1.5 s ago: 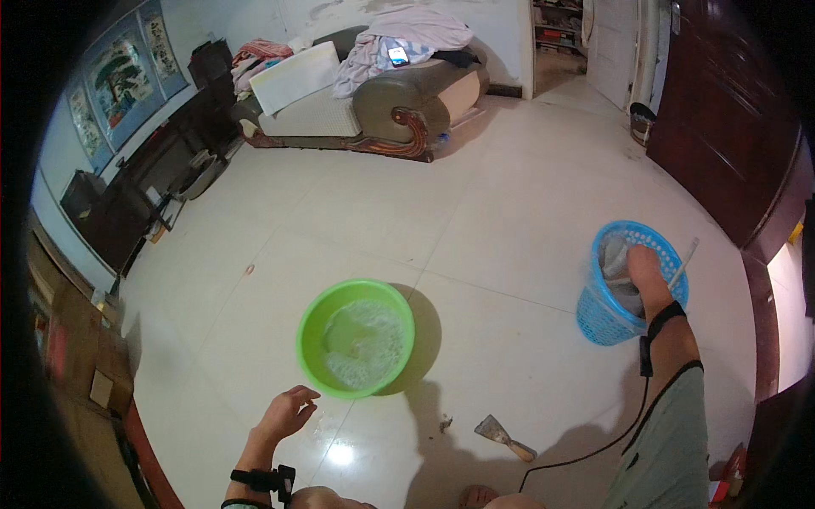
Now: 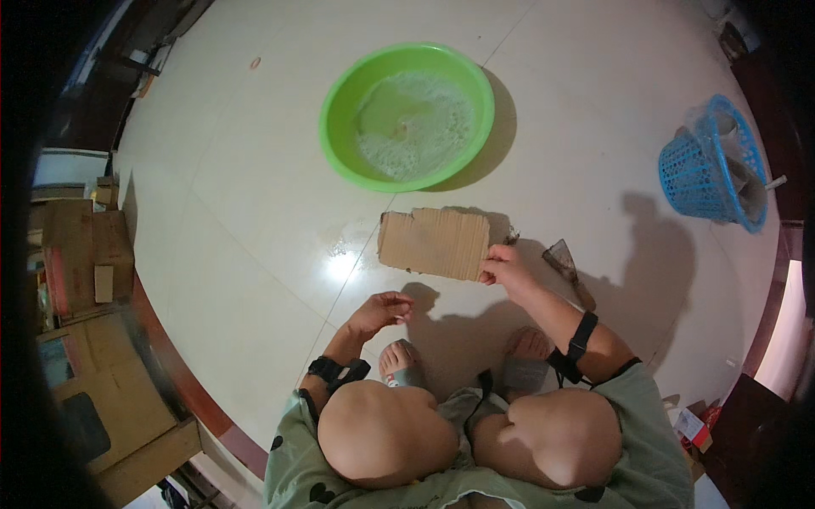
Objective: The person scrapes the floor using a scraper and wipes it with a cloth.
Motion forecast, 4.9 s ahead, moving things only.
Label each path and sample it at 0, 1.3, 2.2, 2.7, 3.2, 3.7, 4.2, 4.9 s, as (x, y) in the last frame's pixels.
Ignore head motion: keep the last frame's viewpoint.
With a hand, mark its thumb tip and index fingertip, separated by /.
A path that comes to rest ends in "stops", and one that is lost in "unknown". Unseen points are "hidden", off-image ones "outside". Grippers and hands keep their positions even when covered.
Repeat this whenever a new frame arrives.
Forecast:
brown cardboard piece: (433, 243) (427, 241) (450, 235) (457, 233) (457, 232) (457, 232) (452, 223) (443, 223)
metal scraper with wooden handle: (569, 272) (570, 274) (521, 241) (557, 224) (518, 256) (511, 256) (509, 256) (536, 262)
left hand: (408, 307)/(414, 304) (408, 283)/(411, 279) (436, 277)/(439, 274) (441, 278)/(445, 273) (433, 275)/(436, 270) (436, 277)/(438, 274) (432, 269)/(435, 266) (424, 266)/(428, 263)
right hand: (479, 260)/(483, 263) (578, 304)/(590, 287) (546, 236)/(535, 232) (585, 230)/(577, 217) (543, 274)/(540, 256) (527, 278)/(529, 258) (526, 279)/(527, 259) (549, 284)/(550, 265)

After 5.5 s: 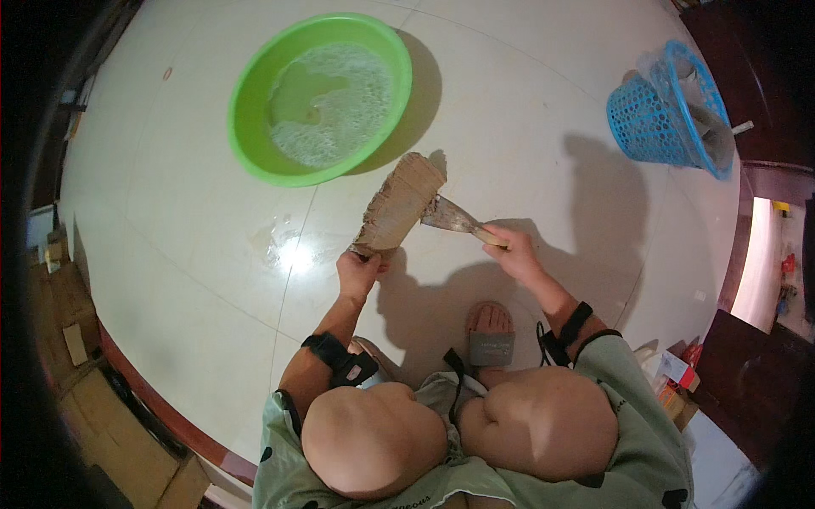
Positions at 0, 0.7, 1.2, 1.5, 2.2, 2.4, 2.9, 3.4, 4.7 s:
brown cardboard piece: (400, 204) (396, 202) (395, 203) (401, 204) (400, 200) (392, 194) (372, 218) (373, 213) (384, 226)
metal scraper with wooden handle: (463, 223) (455, 222) (453, 222) (454, 222) (456, 220) (457, 220) (552, 209) (735, 155) (705, 180)
left hand: (375, 252)/(377, 249) (371, 252)/(373, 245) (369, 252)/(369, 245) (372, 253)/(371, 249) (370, 249)/(369, 246) (363, 245)/(364, 242) (353, 264)/(352, 254) (352, 254)/(351, 249) (356, 271)/(351, 262)
right hand: (484, 245)/(486, 226) (469, 246)/(472, 228) (465, 244)/(467, 227) (466, 244)/(469, 225) (470, 242)/(472, 225) (473, 245)/(474, 227) (568, 244)/(565, 226) (733, 187)/(732, 183) (703, 210)/(714, 197)

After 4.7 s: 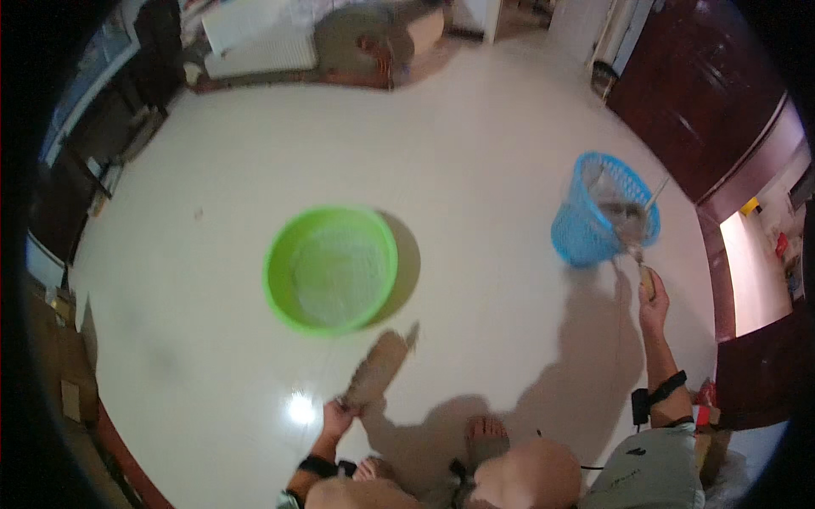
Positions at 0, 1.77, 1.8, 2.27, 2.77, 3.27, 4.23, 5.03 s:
brown cardboard piece: (377, 369) (371, 369) (368, 368) (363, 367) (360, 365) (358, 362) (358, 365) (376, 361)
metal scraper with wooden handle: (638, 256) (455, 303) (456, 292) (432, 334) (450, 321) (437, 353) (461, 329) (440, 309)
left hand: (357, 405)/(351, 399) (362, 403)/(363, 400) (358, 403)/(359, 400) (360, 402)/(361, 400) (360, 403)/(362, 400) (360, 400)/(362, 396) (361, 403)/(363, 400) (375, 399)/(378, 397)
right hand: (644, 282)/(651, 265) (474, 309)/(475, 309) (472, 303)/(473, 304) (445, 346)/(446, 346) (459, 318)/(462, 316) (441, 344)/(440, 342) (465, 327)/(462, 324) (456, 301)/(455, 300)

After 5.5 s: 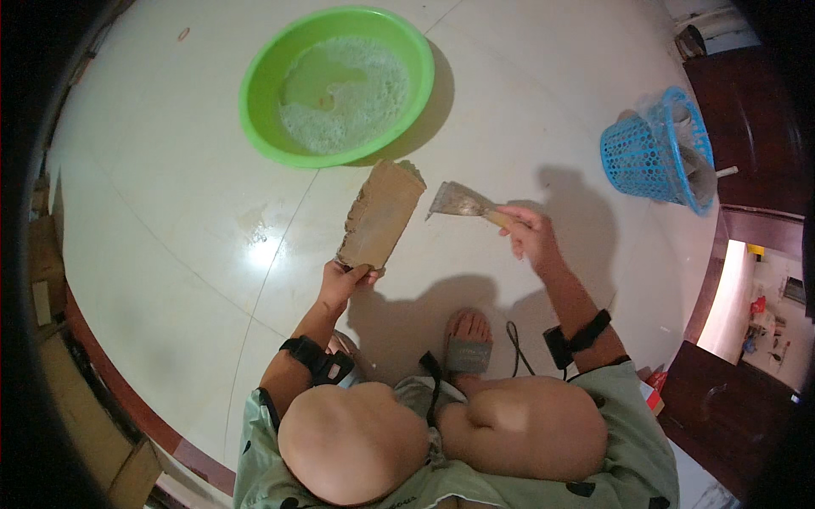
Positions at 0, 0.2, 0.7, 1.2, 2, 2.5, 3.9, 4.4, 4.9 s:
metal scraper with wooden handle: (475, 207) (499, 217) (466, 234) (446, 235) (436, 226) (431, 227) (443, 226) (433, 221) (438, 220)
left hand: (365, 265)/(368, 262) (363, 265)/(367, 262) (357, 262)/(360, 257) (357, 263)/(358, 260) (356, 261)/(358, 257) (355, 262)/(355, 254) (346, 263)/(345, 255) stops
right hand: (508, 218)/(500, 212) (526, 223)/(519, 216) (492, 247)/(488, 235) (471, 253)/(467, 242) (459, 245)/(453, 238) (454, 247)/(448, 239) (470, 242)/(465, 235) (460, 239)/(453, 232) (464, 242)/(456, 231)

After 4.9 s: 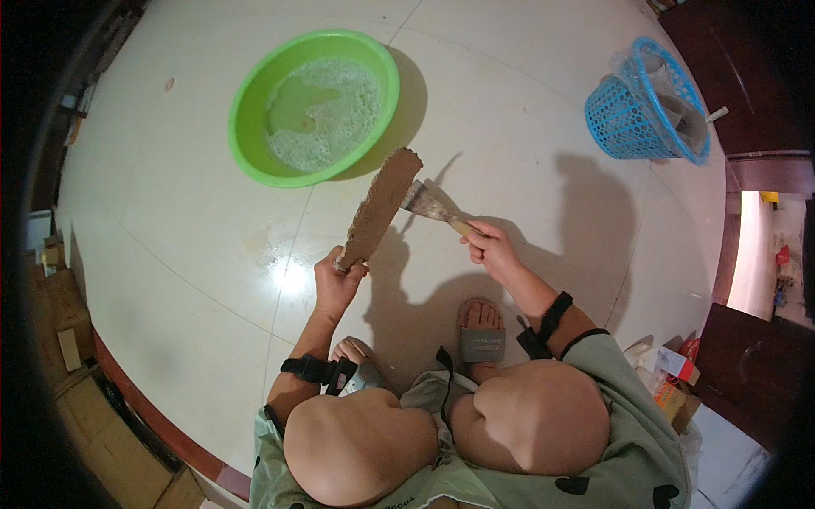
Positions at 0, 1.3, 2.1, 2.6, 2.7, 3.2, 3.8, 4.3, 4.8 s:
brown cardboard piece: (378, 207) (358, 217) (450, 61) (651, 41) (661, 36) (675, 85) stops
metal scraper with wooden handle: (441, 213) (721, 158) (619, 204) (644, 267) (637, 273) (627, 270) (616, 271) (595, 261) (504, 224)
left hand: (356, 260)/(355, 258) (345, 261)/(345, 257) (370, 135)/(373, 122) (574, 39)/(571, 36) (593, 33)/(590, 30) (627, 66)/(628, 57) (622, 78)/(601, 75) (324, 237)/(312, 211) (256, 333)/(253, 325)
right hand: (470, 229)/(461, 221) (714, 182)/(723, 172) (609, 238)/(611, 223) (621, 286)/(625, 274) (618, 283)/(620, 279) (606, 282)/(605, 277) (605, 285)/(606, 275) (595, 252)/(592, 244) (526, 226)/(522, 226)

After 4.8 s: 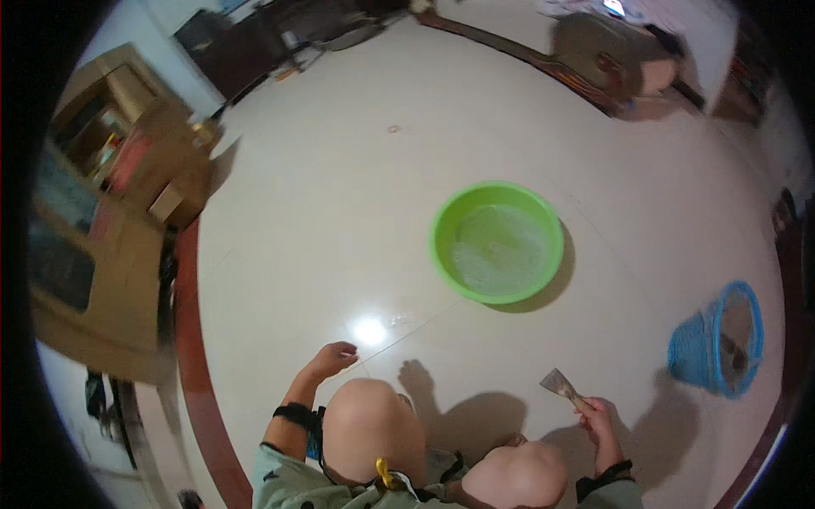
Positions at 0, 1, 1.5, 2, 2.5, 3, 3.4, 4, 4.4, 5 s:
green plastic basin: (497, 243) (492, 244) (502, 254) (560, 290) (623, 332) (640, 339) (637, 324) stops
blue shaggy cloth: hidden hidden hidden hidden hidden hidden hidden (343, 457) (351, 462) (304, 454)
left hand: (357, 355)/(356, 348) (452, 274)/(457, 274) (456, 291)/(455, 281) (495, 314)/(496, 305) (555, 338)/(558, 333) (594, 344)/(594, 338) (507, 294)/(505, 280) (320, 472)/(314, 469) (345, 477)/(347, 479) (293, 457)/(293, 460)
right hand: (581, 401)/(579, 400) (580, 423)/(586, 418) (590, 410)/(590, 404) (700, 389)/(696, 376) (718, 378)/(710, 368) (719, 367)/(718, 360) (643, 368)/(640, 357) (567, 309)/(563, 304) (514, 281)/(513, 276) (490, 291)/(489, 287)

